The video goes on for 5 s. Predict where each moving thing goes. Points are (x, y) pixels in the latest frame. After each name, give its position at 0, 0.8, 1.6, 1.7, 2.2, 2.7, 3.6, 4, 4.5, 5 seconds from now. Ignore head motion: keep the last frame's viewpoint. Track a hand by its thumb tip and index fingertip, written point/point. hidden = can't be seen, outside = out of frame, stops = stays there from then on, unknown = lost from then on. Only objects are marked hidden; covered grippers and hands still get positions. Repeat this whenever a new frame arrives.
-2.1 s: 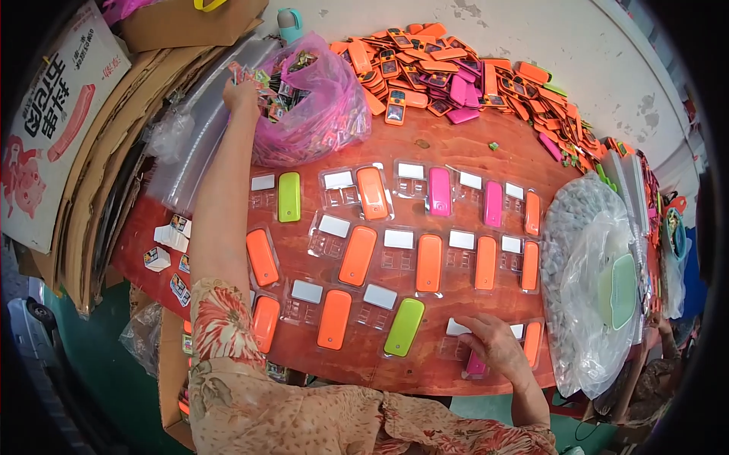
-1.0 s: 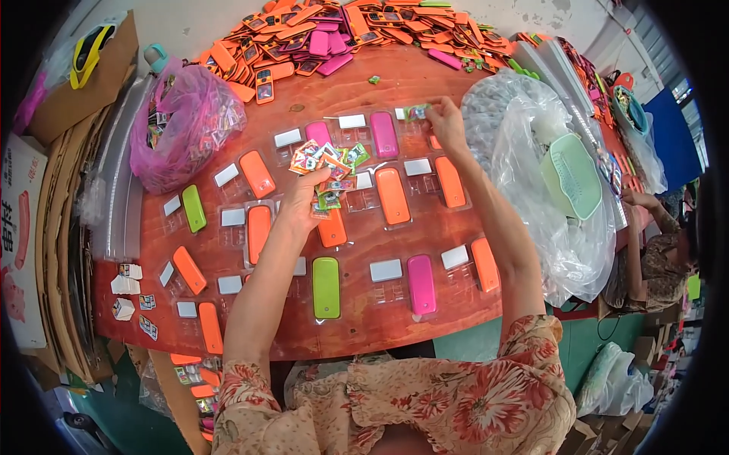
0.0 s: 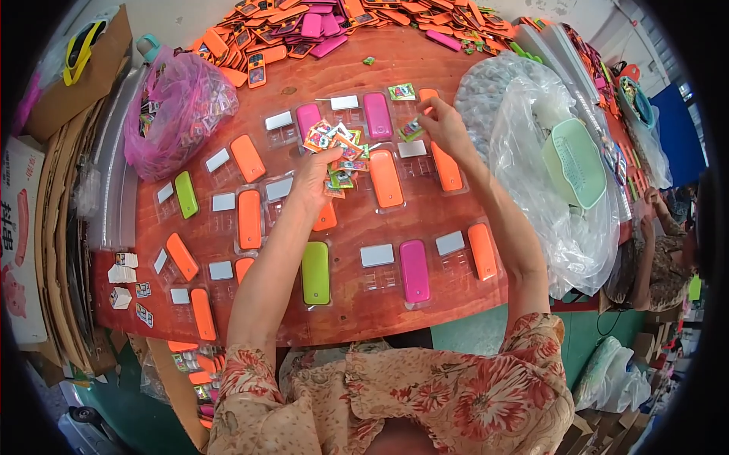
bunch of colorful packets: (338, 154) (368, 182) (375, 239) (367, 238) (335, 244) (339, 243) (316, 223) (291, 212) (290, 200) (269, 201)
green packet: (411, 130) hidden (412, 150) stops
green packet: hidden (406, 160) (448, 235) (452, 244) (452, 244) (452, 244) (452, 244) (452, 244) hidden hidden
orange packet: hidden hidden hidden hidden hidden (337, 198) (343, 177) (345, 168) stops
orange packet: hidden hidden hidden hidden hidden hidden (324, 184) (360, 98) (345, 103) (345, 103)
pale blue packet: hidden hidden hidden hidden hidden hidden hidden hidden (277, 175) (287, 116)
left hand: (345, 148)/(349, 142) (374, 180)/(380, 174) (386, 231)/(390, 223) (377, 229)/(380, 221) (343, 238)/(350, 231) (351, 229)/(354, 218) (326, 214)/(331, 207) (299, 197)/(304, 195) (296, 181)/(300, 174) (267, 183)/(275, 182)
right hand: (418, 120)/(419, 117) (417, 163)/(414, 160) (405, 231)/(402, 221) (390, 229)/(388, 220) (390, 228)/(387, 222) (342, 199)/(338, 199) (336, 168)/(326, 164) (367, 88)/(367, 86) (290, 162)/(285, 161) (304, 104)/(302, 99)

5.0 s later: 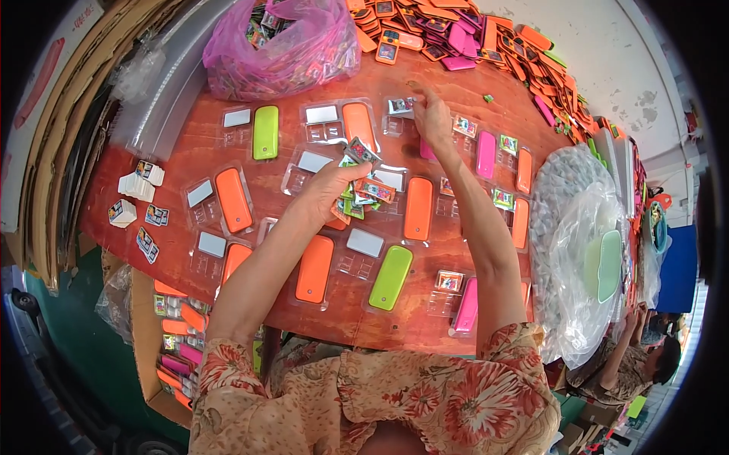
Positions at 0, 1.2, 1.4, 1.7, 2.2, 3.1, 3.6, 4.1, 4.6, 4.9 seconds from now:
bunch of colorful packets: (362, 182) (337, 183) (330, 182) (313, 174) (286, 168) (234, 188) (198, 213) (215, 206) (292, 197) (299, 214)
orange packet: hidden (352, 175) (333, 174) (318, 164) (312, 115) (319, 114) stops
green packet: hidden hidden hidden hidden hidden hidden (221, 177) (210, 182) (199, 188) (199, 188)
green packet: hidden hidden hidden hidden hidden hidden hidden hidden (283, 161) (327, 154)
left hand: (373, 164)/(375, 166) (340, 156)/(344, 162) (334, 154)/(339, 157) (311, 144)/(321, 151) (282, 145)/(290, 146) (234, 161)/(241, 162) (192, 184)/(203, 184) (208, 183)/(215, 187) (289, 172)/(300, 173) (308, 184)/(315, 188)
right hand: (419, 103)/(418, 96) (381, 167)/(381, 156) (353, 175)/(354, 160) (341, 161)/(337, 150) (324, 118)/(325, 111) (240, 138)/(236, 133) (238, 158)/(241, 158) (226, 183)/(232, 176) (299, 164)/(300, 149) (340, 141)/(329, 131)

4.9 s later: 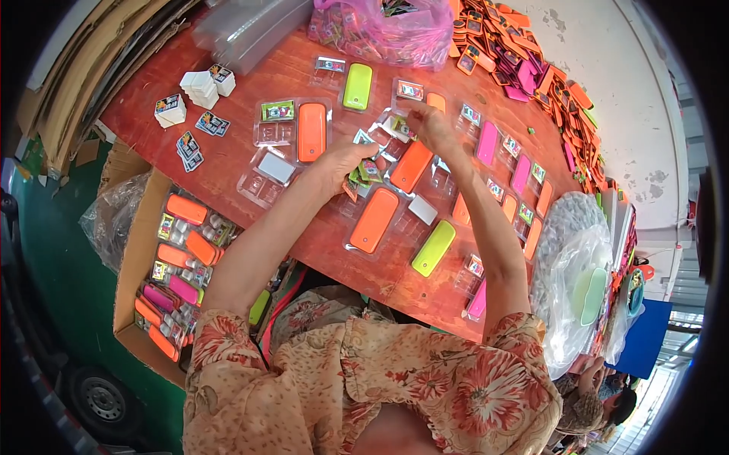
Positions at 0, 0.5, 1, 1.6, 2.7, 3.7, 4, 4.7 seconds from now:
bunch of colorful packets: (363, 168) (328, 184) (277, 181) (329, 182) (366, 203) (354, 106) (338, 124) hidden
pink plastic bag of packets: (382, 30) (382, 30) (382, 30) (382, 30) (382, 30) (373, 13) (380, 13) (503, 73)
pale blue packet: hidden (355, 130) (314, 144) (267, 164) stops
green packet: hidden hidden hidden hidden (414, 195) (422, 209) stops
left hand: (383, 144)/(385, 150) (349, 148)/(347, 156) (276, 143)/(278, 135) (333, 135)/(340, 140) (367, 155)/(380, 161) (344, 83)/(354, 84) (317, 93)/(339, 97) (416, 40)/(415, 34)
right hand: (408, 119)/(401, 108) (356, 127)/(352, 121) (290, 162)/(290, 151) (366, 172)/(368, 160) (421, 202)/(423, 195) (422, 4)/outside (423, 13)/(421, 9) (446, 155)/(444, 142)

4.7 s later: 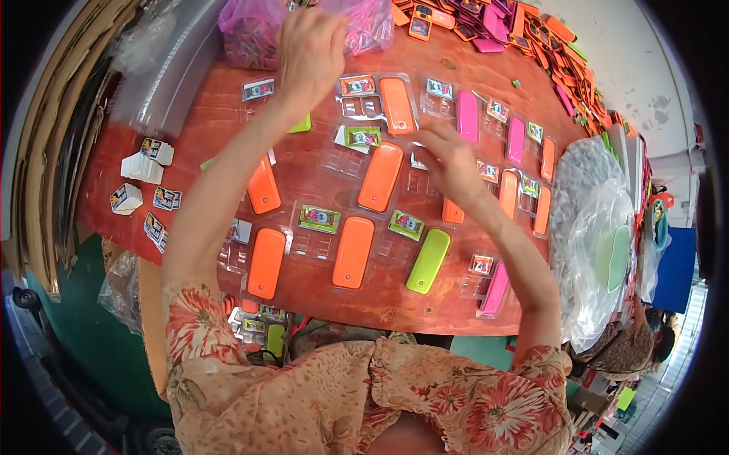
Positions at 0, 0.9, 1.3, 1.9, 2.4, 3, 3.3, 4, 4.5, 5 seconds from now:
mint green plastic basket: (614, 259) (614, 259) (613, 246) (616, 198) (603, 225) (597, 234) (597, 238) stops
large clear bag of small rolls: (591, 245) (591, 245) (591, 245) (592, 272) (585, 271) (571, 248) (569, 245) (577, 255) (577, 255) (567, 247)
left hand: (346, 30)/(344, 22) (448, 170)/(453, 162) (595, 226)/(579, 218) (624, 195)/(615, 172) (613, 233)/(613, 184) (609, 246)/(605, 190) (611, 252)/(600, 194) (606, 253)/(588, 197) (608, 239)/(581, 188) (606, 243)/(582, 195)
right hand: (423, 152)/(417, 139) (588, 249)/(600, 237) (591, 265)/(590, 265) (589, 260)/(598, 257) (569, 274)/(568, 267) (591, 259)/(587, 257) (591, 249)/(584, 254) (603, 247)/(587, 239) (597, 226)/(592, 220) (600, 213)/(598, 206)

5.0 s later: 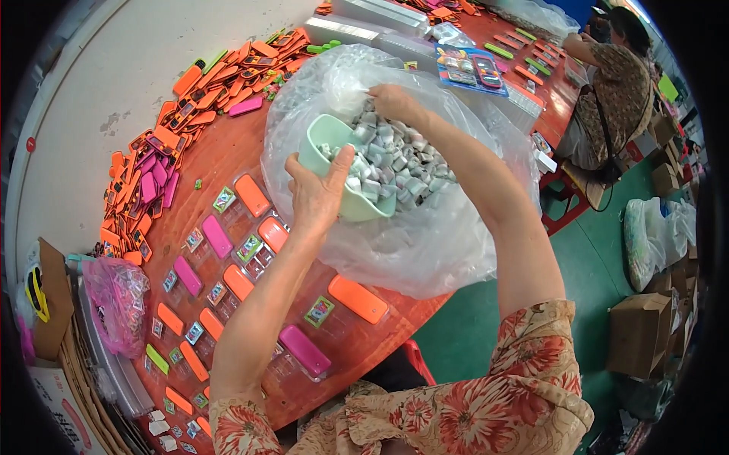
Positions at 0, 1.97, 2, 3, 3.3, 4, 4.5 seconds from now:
mint green plastic basket: (347, 168) (360, 143) (360, 143) (283, 278) (268, 336) (261, 370) (255, 375)
left hand: (353, 153)/(299, 159) (307, 155)/(345, 139) (306, 155)/(344, 138) (233, 312)/(252, 276) (238, 365)/(244, 337) (241, 394)/(239, 369) (231, 401)/(235, 380)
right hand: (378, 100)/(372, 97) (335, 110)/(332, 104) (336, 107)/(332, 99) (405, 220)/(395, 193) (370, 313)/(355, 301) (276, 354)/(252, 349) (310, 315)/(304, 304)

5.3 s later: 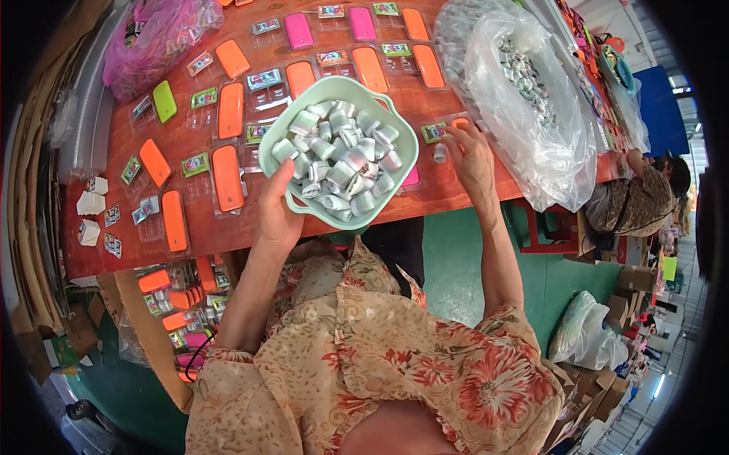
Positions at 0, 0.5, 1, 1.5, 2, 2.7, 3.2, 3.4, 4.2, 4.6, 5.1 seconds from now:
mint green plastic basket: (338, 152) (354, 144) (345, 127) (331, 104) (312, 100) (303, 89) (292, 82) (271, 88) (272, 86) (268, 102) (253, 95)
small gray-white roll: hidden hidden (383, 83) (388, 62) stops
pair of small gray-white rolls: hidden hidden hidden hidden hidden hidden hidden (302, 67) (313, 33) (319, 18) (319, 18)
small gray-white roll: hidden hidden hidden hidden hidden hidden hidden hidden hidden (269, 87) (255, 68)
left hand: (286, 163)/(300, 144) (314, 152)/(317, 132) (304, 134)/(307, 116) (292, 111)/(300, 97) (282, 107)/(281, 91) (264, 99)/(274, 89) (268, 94)/(262, 82) (241, 103)/(246, 91) (239, 104)/(247, 91) (235, 117)/(241, 103) (222, 115)/(225, 103)
right hand: (449, 143)/(450, 128) (364, 186)/(357, 164) (382, 95)/(381, 88) (411, 62)/(410, 48) (361, 109)/(352, 89) (400, 29)/(386, 14) (316, 94)/(302, 77) (314, 76)/(302, 62) (321, 43)/(312, 32) (290, 106)/(269, 93) (265, 81)/(252, 62)

